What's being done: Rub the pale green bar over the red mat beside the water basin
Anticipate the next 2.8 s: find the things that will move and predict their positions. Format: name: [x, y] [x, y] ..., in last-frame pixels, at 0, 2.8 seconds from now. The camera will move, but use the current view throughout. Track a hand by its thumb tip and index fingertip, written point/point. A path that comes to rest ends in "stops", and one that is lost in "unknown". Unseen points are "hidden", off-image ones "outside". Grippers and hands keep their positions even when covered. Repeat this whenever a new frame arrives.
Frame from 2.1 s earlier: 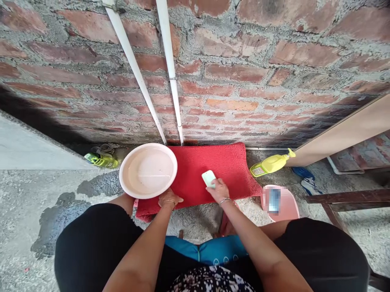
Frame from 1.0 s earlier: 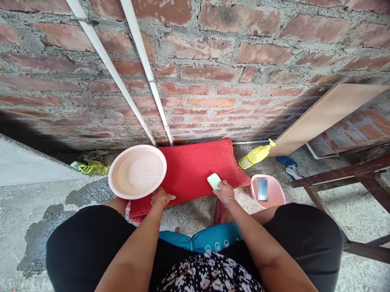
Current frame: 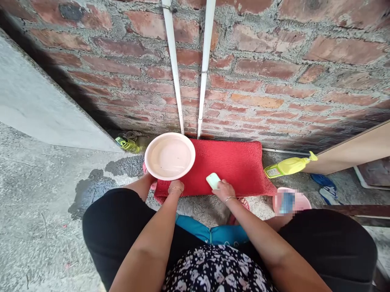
pale green bar: [213, 181] [229, 170]
left hand: [182, 184]/[180, 183] [154, 135]/[143, 125]
right hand: [214, 191]/[218, 188] [224, 177]/[229, 177]

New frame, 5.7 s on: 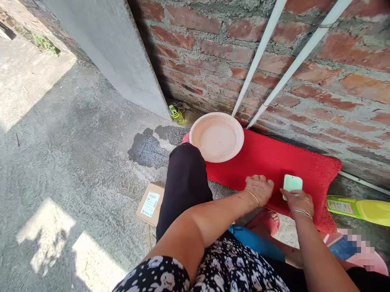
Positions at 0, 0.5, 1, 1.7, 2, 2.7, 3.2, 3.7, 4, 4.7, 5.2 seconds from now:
pale green bar: [292, 186] [252, 154] [302, 180] [325, 187] [266, 161] [311, 193] [283, 187] [296, 185] [251, 156] [303, 179] [270, 158]
right hand: [283, 189]/[289, 193] [248, 161]/[253, 161] [290, 182]/[295, 186] [312, 187]/[319, 191] [265, 171]/[270, 166] [299, 197]/[309, 198] [278, 195]/[286, 196] [287, 189]/[293, 192] [248, 164]/[253, 161] [291, 181]/[299, 184] [264, 167]/[270, 164]

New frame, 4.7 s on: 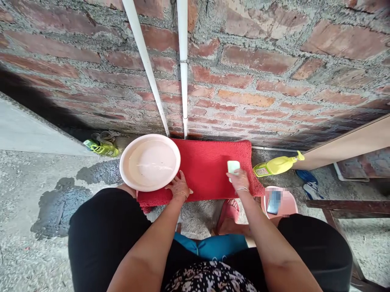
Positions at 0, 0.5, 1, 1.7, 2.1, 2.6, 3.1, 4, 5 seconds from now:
pale green bar: [233, 168] [208, 161] [236, 165] [234, 161] [225, 158] [199, 156] [253, 165] [237, 172] [241, 186]
left hand: [192, 190]/[180, 171] [192, 190]/[180, 171] [192, 191]/[180, 171] [192, 189]/[180, 170] [193, 189]/[181, 170] [193, 190]/[180, 170] [193, 190]/[181, 170] [193, 190]/[180, 171] [177, 188]/[179, 178]
right hand: [228, 174]/[233, 173] [207, 170]/[210, 166] [230, 169]/[235, 169] [228, 167]/[233, 165] [221, 163]/[226, 162] [198, 164]/[202, 160] [249, 168]/[252, 169] [231, 178]/[237, 177] [234, 191]/[239, 192]

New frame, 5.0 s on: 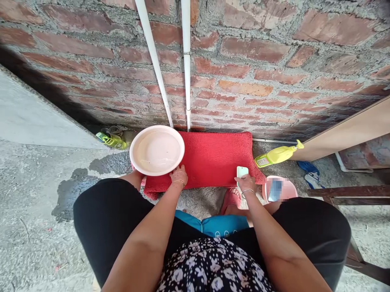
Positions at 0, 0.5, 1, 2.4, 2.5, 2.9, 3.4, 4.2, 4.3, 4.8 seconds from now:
pale green bar: [242, 173] [187, 176] [233, 173] [231, 151] [231, 149] [189, 144] [242, 148] [231, 138] [244, 142] [190, 137]
left hand: [182, 174]/[183, 166] [181, 172]/[182, 164] [186, 174]/[183, 165] [191, 181]/[182, 165] stops
right hand: [235, 177]/[240, 179] [187, 187]/[190, 181] [228, 180]/[233, 181] unknown

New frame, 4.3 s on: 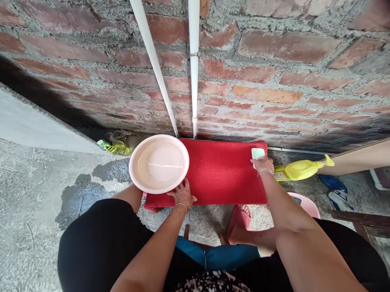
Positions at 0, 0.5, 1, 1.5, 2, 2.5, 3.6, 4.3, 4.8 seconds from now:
pale green bar: [258, 155] [196, 148] [247, 146] [202, 154] [232, 154] [244, 161] [257, 174] [225, 169] hidden
right hand: [250, 159]/[256, 159] [195, 156]/[199, 153] [240, 153]/[246, 152] [199, 162]/[204, 160] [230, 163]/[234, 161] [236, 165]/[241, 166] [249, 178]/[253, 180] [221, 177]/[226, 176] unknown

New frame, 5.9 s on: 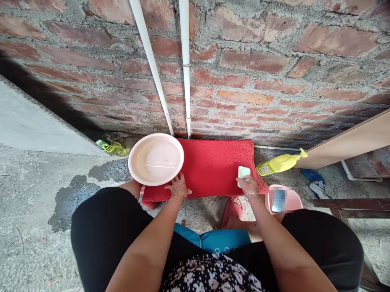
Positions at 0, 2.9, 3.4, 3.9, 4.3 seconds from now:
pale green bar: [244, 174] [189, 168] [211, 164] [264, 179] [206, 156]
right hand: [237, 179]/[242, 179] [183, 174]/[189, 173] [207, 171]/[213, 167] [257, 176]/[261, 180] [203, 163]/[207, 159]

